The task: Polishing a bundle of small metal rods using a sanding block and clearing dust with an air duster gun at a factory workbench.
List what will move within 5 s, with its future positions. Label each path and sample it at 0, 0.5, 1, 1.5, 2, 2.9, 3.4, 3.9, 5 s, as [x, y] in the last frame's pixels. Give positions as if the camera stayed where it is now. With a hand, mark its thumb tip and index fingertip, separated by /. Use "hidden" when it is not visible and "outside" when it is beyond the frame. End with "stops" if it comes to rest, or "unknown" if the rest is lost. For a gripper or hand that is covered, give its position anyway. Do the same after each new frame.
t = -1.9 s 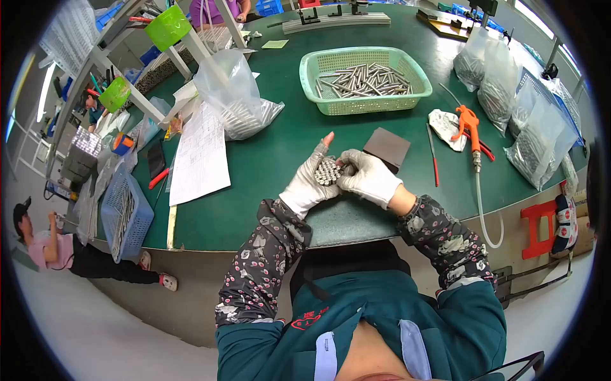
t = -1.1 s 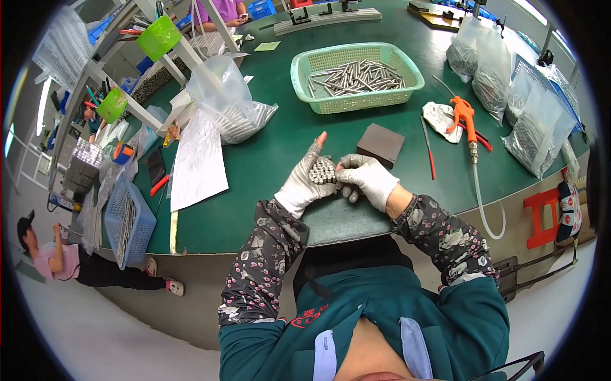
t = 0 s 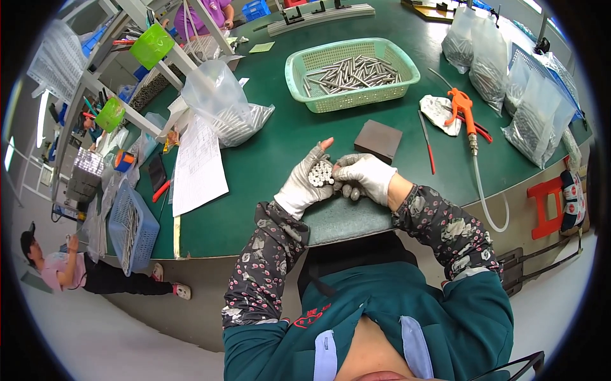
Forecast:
dark brown sanding block: [378, 140] [378, 140] [378, 140] [378, 140] [348, 157] [335, 160] [337, 156] [334, 156] [365, 128]
left hand: [336, 191]/[328, 141] [335, 193]/[330, 141] [336, 191]/[330, 141] [336, 189]/[330, 139] [339, 190]/[326, 137] [341, 190]/[321, 131] [344, 187]/[323, 127] [342, 184]/[319, 128] [339, 190]/[322, 133]
right hand: [333, 172]/[334, 176] [333, 172]/[333, 174] [336, 176]/[336, 174] [349, 159]/[348, 148] [354, 184]/[345, 151] [347, 179]/[336, 152] [349, 180]/[336, 152] [346, 177]/[334, 151] [366, 143]/[367, 122]

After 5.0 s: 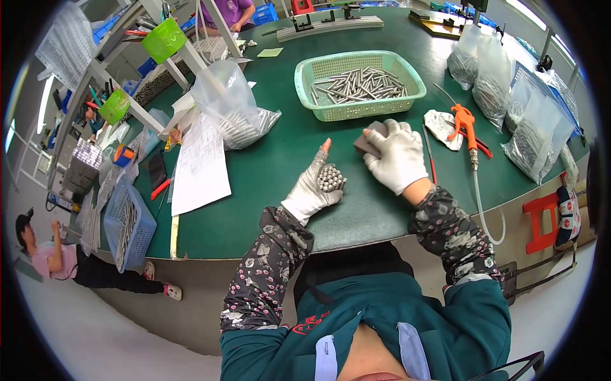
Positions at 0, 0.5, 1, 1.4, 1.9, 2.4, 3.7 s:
dark brown sanding block: [372, 139] [368, 150] [401, 135] stops
thin file with red handle: [430, 154] [430, 154] [425, 147] [416, 141] [353, 162] [351, 165] [348, 167]
right hand: [370, 154]/[372, 134] [355, 186]/[354, 162] [428, 157]/[436, 157] [424, 149]/[418, 142] [362, 162]/[362, 157] [359, 165]/[360, 159] [357, 166]/[362, 161]

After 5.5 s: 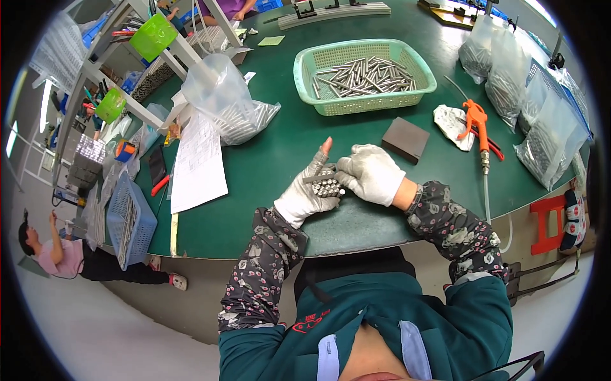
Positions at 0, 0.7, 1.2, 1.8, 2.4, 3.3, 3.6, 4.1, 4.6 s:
thin file with red handle: [327, 177] [344, 176] [365, 159] [360, 155] [347, 159] [338, 174] [332, 178] [334, 171] [330, 177]
left hand: [340, 210]/[330, 142] [337, 205]/[330, 141] [339, 205]/[331, 142] [338, 204]/[333, 140] [339, 205]/[333, 139] [337, 203]/[323, 138] [335, 200]/[316, 134] [340, 204]/[327, 142] [340, 205]/[323, 139]
right hand: [338, 176]/[344, 172] [359, 171]/[363, 167] [373, 158]/[375, 157] [374, 151]/[377, 147] [361, 152]/[364, 148] [354, 164]/[357, 160] [348, 169]/[348, 163] [350, 162]/[351, 157] [345, 168]/[347, 161]

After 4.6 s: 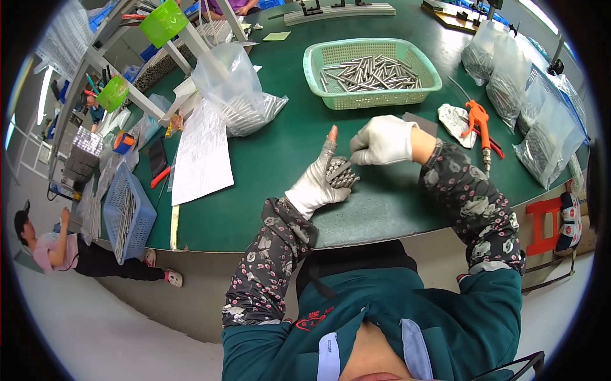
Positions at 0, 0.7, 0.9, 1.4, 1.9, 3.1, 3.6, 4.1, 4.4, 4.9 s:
bundle of small metal rods: [342, 174] [343, 173] [344, 174] [337, 177] [336, 177] [333, 179] [327, 181] [321, 193] [319, 193] [314, 180]
thin file with red handle: [344, 168] [362, 155] [372, 160] [392, 170] stops
left hand: [351, 198]/[335, 132] [346, 190]/[335, 128] [348, 190]/[338, 126] [357, 187]/[359, 148] [355, 182]/[338, 131] [347, 208]/[332, 139] [344, 203]/[331, 149] [307, 210]/[301, 179] [298, 206]/[293, 198] [310, 188]/[310, 172]
right hand: [356, 160]/[357, 155] [373, 155]/[375, 148] [383, 157]/[386, 152] [340, 178]/[338, 168] [340, 177]/[339, 172] [322, 198]/[331, 160] [319, 188]/[320, 167] [324, 181]/[324, 170] stops

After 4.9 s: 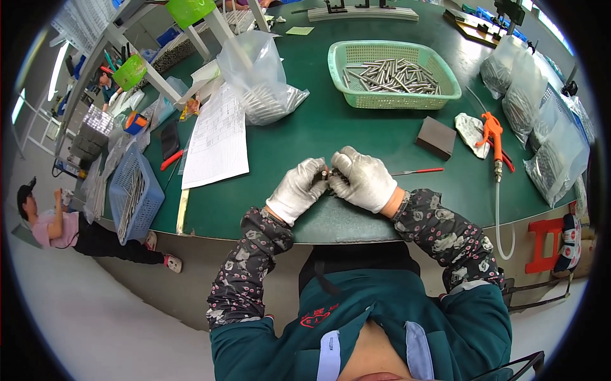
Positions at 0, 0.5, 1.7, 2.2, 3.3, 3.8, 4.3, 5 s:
bundle of small metal rods: [328, 175] [321, 172] [350, 161] [354, 162] [353, 167] [356, 169] [342, 159] [337, 154]
dark brown sanding block: [436, 137] [436, 137] [436, 137] [436, 137] [380, 140] [381, 140] [425, 136] [425, 136]
left hand: [324, 183]/[325, 167] [335, 186]/[324, 156] [362, 172]/[350, 144] [346, 153]/[355, 149] [362, 181]/[362, 148] [364, 184]/[364, 151] [356, 181]/[349, 147] [358, 173]/[346, 153]
right hand: [335, 178]/[337, 165] [325, 186]/[326, 168] [367, 143]/[374, 128] [347, 158]/[358, 147] [379, 159]/[374, 128] [380, 157]/[376, 129] [372, 172]/[373, 138] [378, 148]/[378, 145]

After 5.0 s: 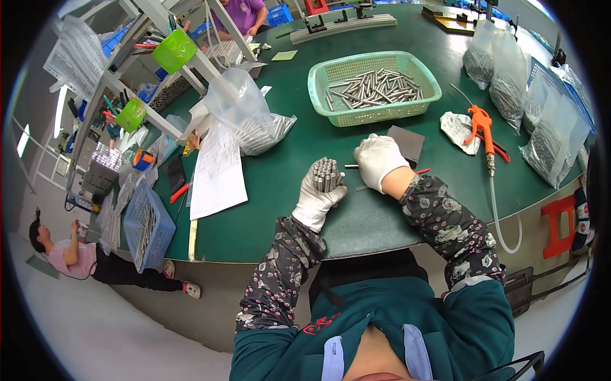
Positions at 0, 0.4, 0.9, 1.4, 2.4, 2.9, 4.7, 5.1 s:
bundle of small metal rods: [326, 174] [333, 177] [333, 180] [333, 177] [339, 176] [335, 180] [341, 277] [346, 281]
dark brown sanding block: [407, 144] [407, 144] [407, 144] [407, 144] [391, 140] [351, 165] [398, 157] [398, 157]
orange air duster gun: [481, 124] [481, 124] [481, 124] [481, 124] [481, 124] [481, 124] [457, 220] [432, 294]
left hand: [347, 189]/[334, 172] [349, 192]/[334, 161] [346, 191]/[328, 162] [347, 192]/[333, 161] [351, 191]/[338, 162] [348, 187]/[345, 161] [350, 287]/[344, 270] [348, 280]/[344, 265]
right hand: [365, 162]/[366, 159] [350, 176]/[346, 169] [347, 178]/[345, 172] [346, 177]/[343, 170] [384, 156]/[382, 128] [360, 176]/[352, 154] [457, 260]/[442, 232] [437, 314]/[433, 305]

